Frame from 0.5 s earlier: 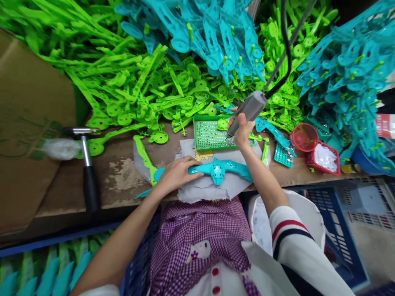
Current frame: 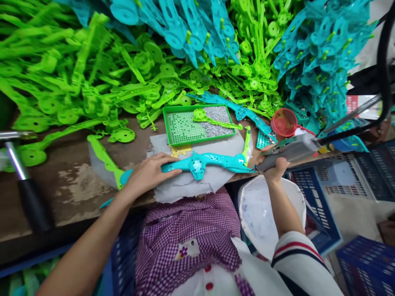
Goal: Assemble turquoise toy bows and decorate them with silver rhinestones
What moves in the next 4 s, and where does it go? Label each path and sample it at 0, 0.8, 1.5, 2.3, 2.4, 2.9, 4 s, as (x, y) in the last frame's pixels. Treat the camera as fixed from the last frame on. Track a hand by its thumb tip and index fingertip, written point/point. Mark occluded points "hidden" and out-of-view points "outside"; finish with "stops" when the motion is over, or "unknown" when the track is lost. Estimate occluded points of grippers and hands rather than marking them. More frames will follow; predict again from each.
grey electric screwdriver: (289, 153) (285, 160) (235, 120) (139, 48) stops
turquoise toy bow with green limbs: (197, 165) (199, 166) (193, 171) (197, 170) (195, 173) (192, 168) (186, 172)
left hand: (181, 171)/(180, 161) (181, 169)/(178, 161) (127, 170)/(108, 156) (90, 188)/(82, 175) (80, 197)/(70, 180) (68, 200)/(83, 186) (28, 206)/(59, 191)
right hand: (280, 160)/(261, 152) (267, 166)/(255, 162) (223, 138)/(223, 137) (130, 210)/(129, 219) (124, 209)/(125, 214) (132, 197)/(133, 212) (239, 160)/(239, 158)

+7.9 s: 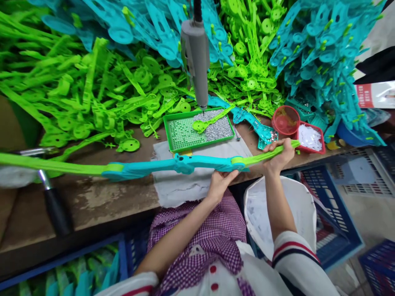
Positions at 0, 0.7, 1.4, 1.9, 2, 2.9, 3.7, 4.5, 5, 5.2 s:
turquoise toy bow with green limbs: (183, 164) (172, 174) (162, 186) (171, 179) (174, 177) (169, 172) stops
left hand: (237, 173)/(234, 166) (192, 177)/(195, 166) (183, 190)/(193, 179) (186, 185)/(194, 173) (188, 184)/(194, 172) (190, 174)/(194, 163) stops
right hand: (288, 138)/(280, 145) (333, 154)/(304, 139) (186, 185)/(188, 183) (253, 135)/(254, 138) (250, 135)/(251, 136) (256, 123)/(256, 123) (250, 138)/(248, 136) (234, 163)/(233, 164) (228, 164)/(226, 165) (220, 165)/(221, 167)

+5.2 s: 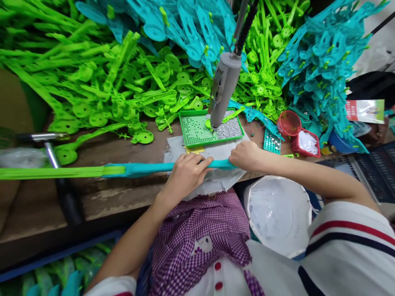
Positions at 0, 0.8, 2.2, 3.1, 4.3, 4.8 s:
left hand: (211, 168)/(213, 159) (211, 168)/(213, 159) (188, 174)/(186, 164) (188, 175)/(187, 158) stops
right hand: (235, 161)/(235, 162) (233, 148)/(227, 148) (270, 164)/(267, 163) (256, 150)/(253, 148) (310, 141)/(311, 143) (320, 144)/(318, 141)

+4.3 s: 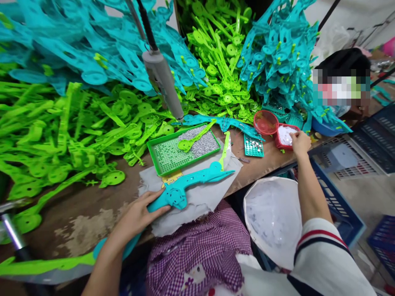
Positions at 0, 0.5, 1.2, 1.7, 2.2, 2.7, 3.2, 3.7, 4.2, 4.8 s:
turquoise toy bow with green limbs: (175, 194) (176, 194) (175, 195) (178, 195) (176, 195) (178, 195) (176, 197) (167, 198) (159, 202) (170, 195)
small hammer with black handle: (20, 246) (20, 246) (20, 246) (20, 246) (20, 246) (20, 246) (10, 252) (12, 225) outside (217, 203)
left hand: (168, 206)/(167, 189) (169, 207)/(167, 188) (170, 206)/(167, 187) (170, 206)/(168, 187) (170, 206)/(168, 186) (172, 205)/(170, 186) (27, 255)/(7, 249) (22, 228)/(9, 222) outside (152, 219)/(148, 200)
right hand: (292, 134)/(294, 136) (302, 135)/(300, 132) (241, 158)/(238, 154) (199, 174)/(196, 171) (200, 175)/(196, 171) (198, 176)/(196, 174) (192, 180)/(193, 175) (169, 222)/(162, 219) (138, 233)/(128, 228) (219, 191)/(213, 193)

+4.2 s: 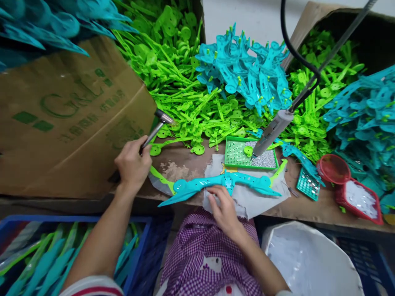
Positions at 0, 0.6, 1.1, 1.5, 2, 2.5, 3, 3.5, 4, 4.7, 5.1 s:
turquoise toy bow with green limbs: (228, 182) (230, 181) (221, 174) (224, 191) (225, 192) (225, 192) (234, 186) (237, 186) (237, 185) (237, 186) (229, 191)
small hammer with black handle: (147, 142) (271, 212) (277, 217) (277, 211) (274, 210) (290, 212) (287, 214) (215, 204) (209, 196) (185, 200) (194, 160)
left hand: (153, 147)/(148, 138) (214, 191)/(217, 176) (205, 179)/(209, 170) (211, 202)/(221, 195) (214, 206)/(225, 195) (213, 205)/(224, 195) (225, 197)/(234, 187) (146, 206)/(147, 205) (152, 196)/(145, 199) (149, 197)/(142, 199) (146, 209)/(139, 204)
right hand: (210, 195)/(205, 187) (280, 203)/(270, 201) (288, 209)/(279, 207) (277, 212)/(272, 211) (274, 211)/(270, 213) (290, 211)/(285, 216) (282, 215)/(277, 222) (209, 207)/(213, 209) (200, 198)/(208, 199) (171, 203)/(185, 200) (178, 165)/(189, 161)

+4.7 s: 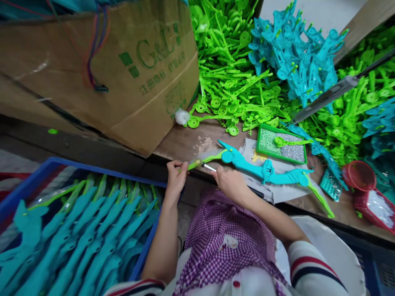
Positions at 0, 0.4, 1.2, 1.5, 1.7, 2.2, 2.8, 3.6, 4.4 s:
turquoise toy bow with green limbs: (268, 171) (261, 174) (271, 161) (273, 161) (276, 162) (268, 159) (263, 166) (261, 152) (269, 152)
small hammer with black handle: (221, 173) (233, 139) stops
left hand: (187, 164)/(179, 165) (186, 174)/(178, 168) unknown
right hand: (213, 173)/(220, 174) (223, 139)/(228, 139) (275, 167)/(274, 154) (274, 164)/(272, 152) (294, 174)/(295, 161) (299, 182)/(309, 176) (275, 172)/(272, 162) (296, 175)/(298, 167) (307, 165)/(306, 157)

